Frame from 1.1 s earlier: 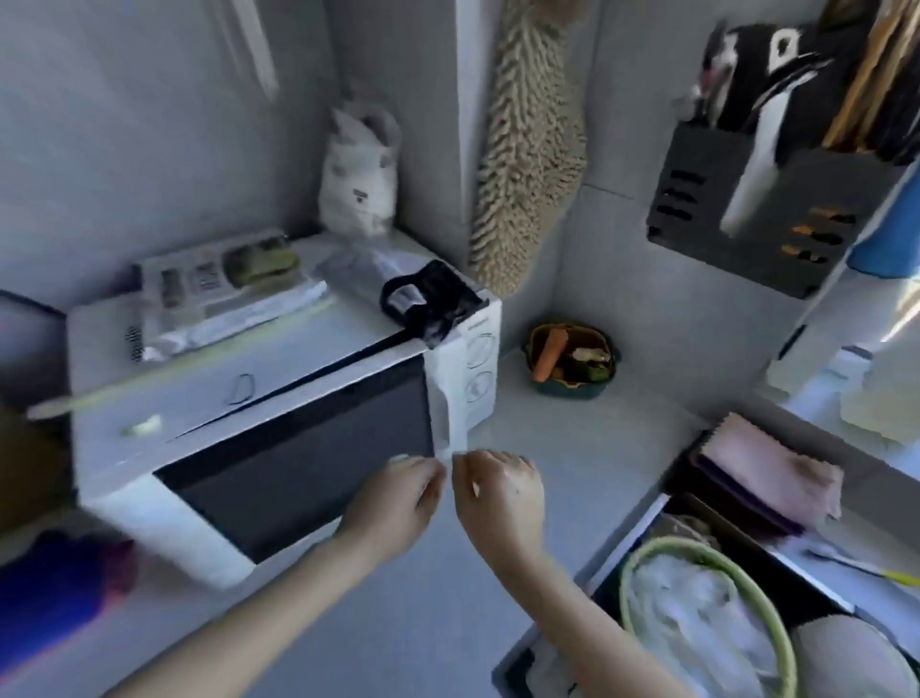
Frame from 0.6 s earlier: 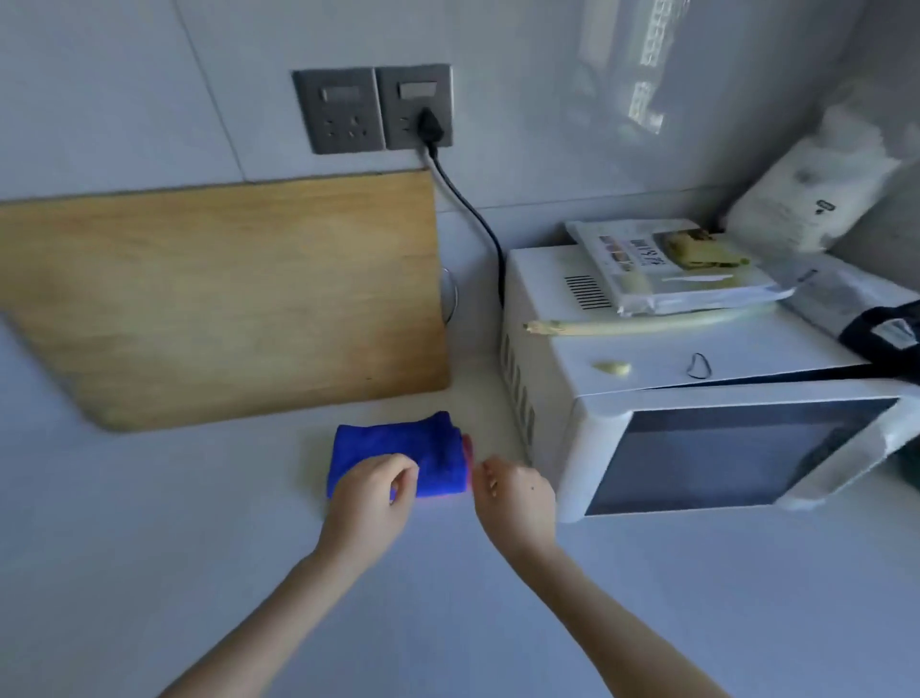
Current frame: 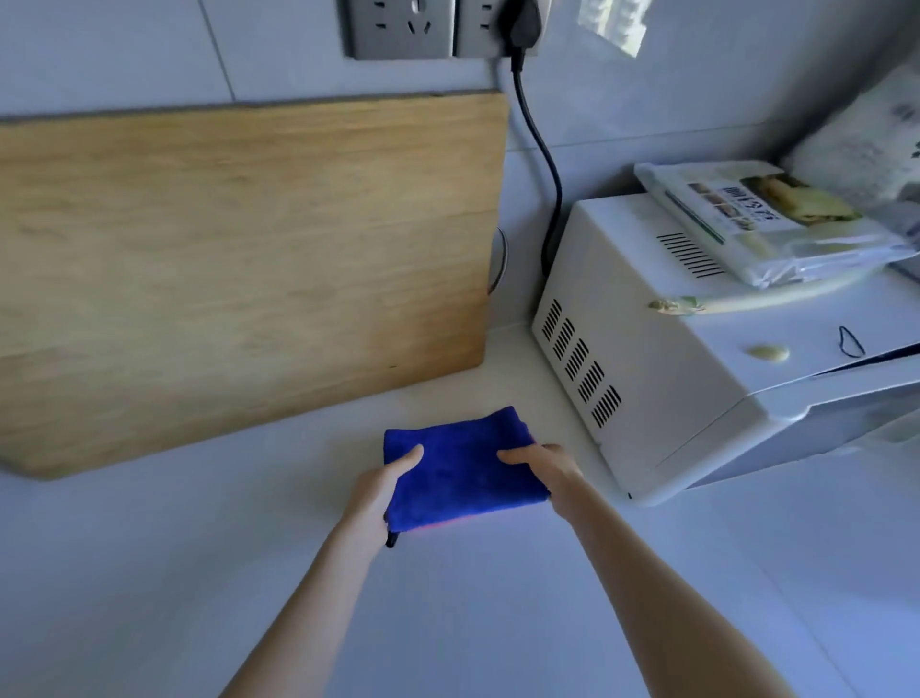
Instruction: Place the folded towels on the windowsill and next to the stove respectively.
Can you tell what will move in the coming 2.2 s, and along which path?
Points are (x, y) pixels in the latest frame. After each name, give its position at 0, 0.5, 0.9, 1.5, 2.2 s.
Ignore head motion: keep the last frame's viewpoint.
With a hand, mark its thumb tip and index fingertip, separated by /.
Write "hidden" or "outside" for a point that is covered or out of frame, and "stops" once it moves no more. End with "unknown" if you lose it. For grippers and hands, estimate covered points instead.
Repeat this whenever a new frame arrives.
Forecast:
stack of folded blue and pink towels: (460, 469) (613, 531) outside hidden hidden
left hand: (430, 448)/(423, 469) (616, 479)/(592, 492) outside unknown
right hand: (495, 457)/(517, 455) (717, 572)/(728, 573) unknown

